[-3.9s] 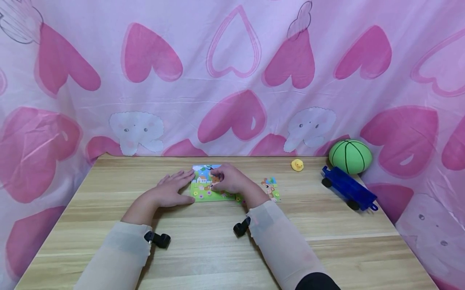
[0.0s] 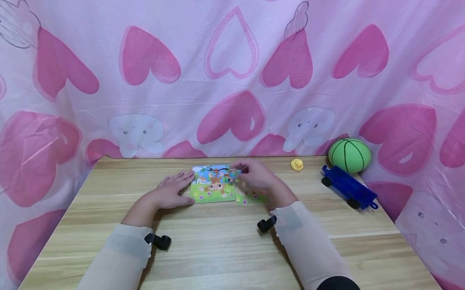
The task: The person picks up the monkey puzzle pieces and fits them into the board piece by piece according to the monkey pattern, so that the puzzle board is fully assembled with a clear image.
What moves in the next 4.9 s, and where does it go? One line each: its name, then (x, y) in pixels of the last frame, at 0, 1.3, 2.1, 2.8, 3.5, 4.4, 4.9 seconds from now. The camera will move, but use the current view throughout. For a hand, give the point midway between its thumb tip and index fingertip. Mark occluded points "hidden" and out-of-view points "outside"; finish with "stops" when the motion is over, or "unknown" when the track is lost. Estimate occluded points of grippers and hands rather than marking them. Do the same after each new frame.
blue puzzle piece with tree: (234, 175) (224, 181) (226, 181) (226, 181) (226, 181) (226, 181) hidden
green puzzle piece with yellow and pink flowers: (243, 198) (243, 198) (243, 198) (243, 198) (242, 197) (238, 189) (214, 186)
right hand: (234, 173) (222, 181) (222, 182) (235, 181) (241, 197) (237, 185) (213, 182)

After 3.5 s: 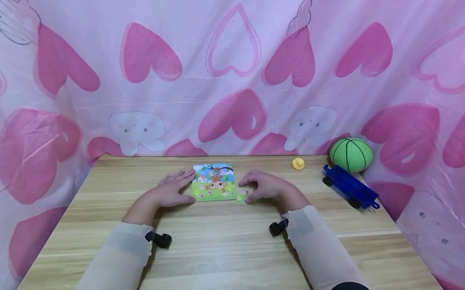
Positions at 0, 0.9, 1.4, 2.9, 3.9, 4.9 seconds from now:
green puzzle piece with yellow and pink flowers: (243, 196) (239, 188) (215, 185) (199, 190) stops
right hand: (242, 196) (238, 184) (214, 181) (200, 190) (200, 191) (204, 182)

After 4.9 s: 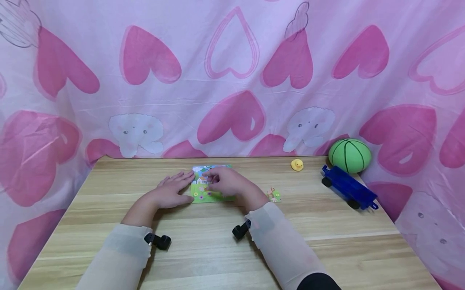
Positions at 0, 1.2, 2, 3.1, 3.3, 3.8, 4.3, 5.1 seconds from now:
green puzzle piece with monkey chin: hidden (258, 195) (256, 192) (216, 188) (212, 191) stops
right hand: (204, 183) (258, 195) (256, 193) (210, 183) (209, 187) (210, 192) stops

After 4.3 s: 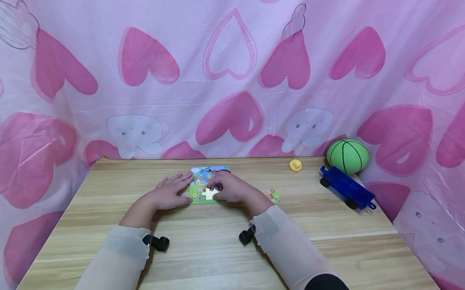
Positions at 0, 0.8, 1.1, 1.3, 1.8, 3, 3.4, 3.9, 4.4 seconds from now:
green puzzle piece with monkey arm: (273, 196) (273, 196) (273, 196) hidden hidden (274, 195) (273, 196) (271, 192) (247, 184)
right hand: (210, 195) (209, 194) (210, 189) (216, 184) (257, 186) (275, 197) (276, 199) (275, 194) (248, 182)

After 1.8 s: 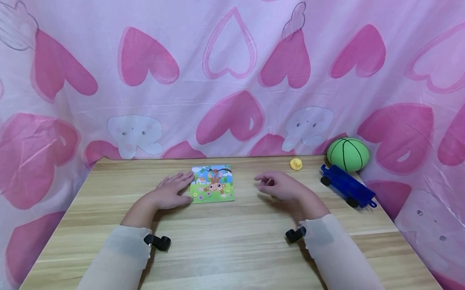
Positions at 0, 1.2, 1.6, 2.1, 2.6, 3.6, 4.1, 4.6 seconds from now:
green puzzle piece with monkey arm: hidden (274, 194) (273, 195) (272, 191) (248, 184) (228, 187) (226, 192) (227, 193)
right hand: (257, 185) (276, 196) (277, 198) (276, 193) (249, 181) (224, 185) (224, 190) (224, 191)

